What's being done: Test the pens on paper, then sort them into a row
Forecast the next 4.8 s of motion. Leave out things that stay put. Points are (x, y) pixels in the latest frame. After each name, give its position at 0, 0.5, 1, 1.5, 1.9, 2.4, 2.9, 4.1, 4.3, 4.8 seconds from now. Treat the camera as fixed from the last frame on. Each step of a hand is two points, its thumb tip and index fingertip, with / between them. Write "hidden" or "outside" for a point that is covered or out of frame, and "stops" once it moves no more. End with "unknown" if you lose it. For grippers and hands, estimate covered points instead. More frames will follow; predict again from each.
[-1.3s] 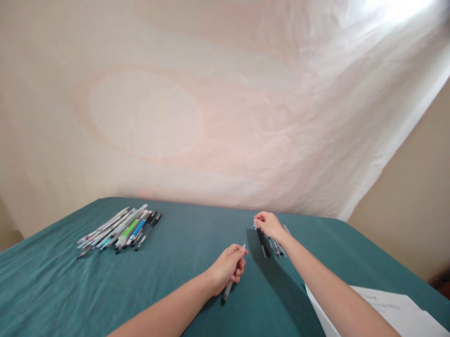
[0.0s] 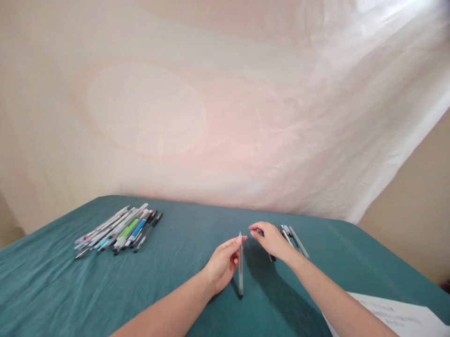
translucent gray pen: (240, 266) (247, 251) (251, 250) (250, 250) (251, 249) (250, 249) (249, 249) (247, 251) stops
left hand: (241, 239)/(246, 239) (233, 237)/(236, 233) (233, 237)/(234, 235) stops
right hand: (253, 233)/(249, 230) (260, 260)/(253, 276) (269, 258)/(265, 280) (267, 262)/(266, 282) (269, 257)/(263, 278) (267, 259)/(263, 273) (267, 259)/(263, 273) (260, 266)/(261, 278) (264, 259)/(258, 275) (261, 264)/(258, 278)

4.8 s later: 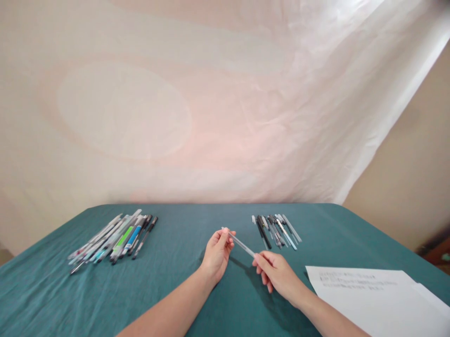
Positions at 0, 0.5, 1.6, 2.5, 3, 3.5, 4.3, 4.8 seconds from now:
translucent gray pen: (242, 245) (241, 245) (217, 229) (221, 233) (223, 236) (228, 239) (231, 242) (248, 227)
left hand: (229, 230)/(229, 233) (227, 230)/(227, 233) (202, 222)/(205, 225) (209, 222)/(212, 226) (212, 222)/(215, 226) (220, 223)/(222, 227) (223, 225)/(225, 229) (222, 225)/(221, 222)
right hand: (256, 255)/(255, 267) (256, 257)/(255, 261) (270, 246)/(271, 251) (261, 241)/(262, 242) (255, 225)/(253, 223) (249, 228)/(249, 233) (244, 230)/(242, 235) (251, 233)/(251, 231)

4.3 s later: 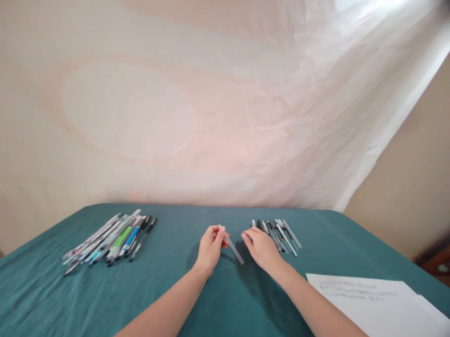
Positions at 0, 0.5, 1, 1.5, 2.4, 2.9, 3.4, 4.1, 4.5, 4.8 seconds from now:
translucent gray pen: (233, 247) (250, 231) (253, 231) (252, 231) (250, 236) stops
clear pen with black grip: (141, 241) (141, 241) (141, 241) (141, 241) (182, 243) (209, 244) (228, 267) (224, 281) stops
dark clear pen cap: hidden hidden hidden hidden hidden (217, 218) (234, 236) hidden hidden hidden
left hand: (225, 229)/(226, 233) (224, 229)/(222, 226) (225, 230)/(223, 228) (226, 231)/(224, 228) (154, 225)/(156, 226) (219, 223)/(219, 225) (235, 239)/(241, 242) (242, 243)/(243, 255) stops
right hand: (245, 235)/(243, 239) (252, 238)/(252, 236) (254, 237)/(255, 235) (253, 236)/(255, 233) (239, 249)/(237, 249) (240, 248)/(236, 248) (242, 237)/(237, 247) stops

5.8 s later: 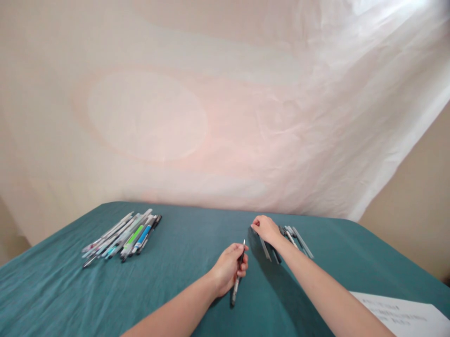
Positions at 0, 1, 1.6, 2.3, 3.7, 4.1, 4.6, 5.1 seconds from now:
clear pen with black grip: (238, 273) (242, 255) (243, 257) (244, 259) (245, 261) (245, 261) (247, 256) (252, 255)
left hand: (244, 246)/(246, 249) (233, 235)/(237, 230) (233, 234)/(236, 232) (234, 235)/(236, 232) (235, 235)/(237, 233) (228, 231)/(229, 228) (242, 238)/(244, 240) (261, 237)/(256, 242)
right hand: (254, 224)/(254, 226) (242, 252)/(240, 265) (241, 257)/(242, 267) (242, 254)/(242, 263) (241, 259)/(244, 265) (240, 259)/(244, 266) (248, 249)/(245, 257) (252, 254)/(252, 263)

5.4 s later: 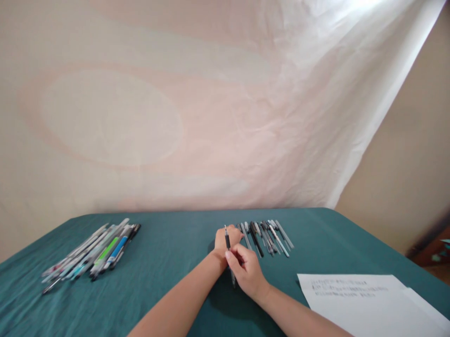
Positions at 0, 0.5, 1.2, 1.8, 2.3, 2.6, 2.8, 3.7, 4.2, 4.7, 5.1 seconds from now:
clear pen with black grip: (230, 256) (230, 254) (224, 270) (230, 262) (233, 251) (232, 251) (224, 240) (237, 240) (233, 243) stops
pen ink refill: hidden hidden (200, 223) (234, 236) hidden hidden hidden hidden hidden hidden hidden
black pen: (132, 235) (132, 235) (132, 235) (132, 235) (132, 235) (132, 235) (132, 235) (132, 235) (132, 235) (132, 235) (149, 235)
left hand: (245, 236)/(239, 240) (227, 225)/(232, 228) (193, 208)/(195, 210) (236, 221)/(233, 222) (230, 227)/(233, 234) (234, 235)/(233, 239) (225, 224)/(226, 227) (239, 228)/(234, 234) (187, 228)/(187, 227) (136, 234)/(112, 231) (150, 239)/(133, 234)
right hand: (229, 254)/(232, 265) (232, 245)/(228, 253) (222, 265)/(229, 274) (230, 260)/(236, 270) (233, 245)/(232, 253) (232, 244)/(231, 254) (232, 246)/(229, 260) (221, 270)/(227, 274) (220, 276)/(223, 281) stops

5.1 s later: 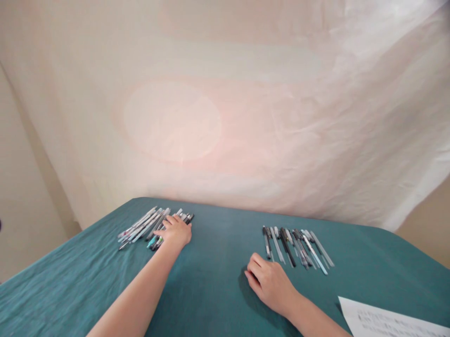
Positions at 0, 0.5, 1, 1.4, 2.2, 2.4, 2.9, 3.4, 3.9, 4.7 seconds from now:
translucent gray pen: hidden hidden hidden (226, 238) (244, 251) (244, 255) (243, 254) (243, 260) (245, 256) (245, 255)
frosted white pen cap: hidden hidden hidden (235, 217) (247, 228) (249, 229) (248, 226) (255, 221) (258, 225) hidden
left hand: (188, 223)/(176, 216) (182, 220)/(180, 218) (180, 217)/(180, 218) (236, 223)/(236, 227) (248, 231)/(252, 235) (250, 231)/(253, 237) (251, 228)/(251, 237) (252, 229)/(255, 237) (252, 232)/(251, 237) (249, 232)/(250, 234)
right hand: (250, 272)/(251, 276) (251, 271)/(252, 276) (250, 271)/(251, 275) (250, 271)/(251, 274) (252, 270)/(251, 273) (259, 251)/(259, 257) (248, 223)/(245, 233) (258, 216)/(254, 221) (257, 222)/(259, 224) (258, 228)/(256, 229)

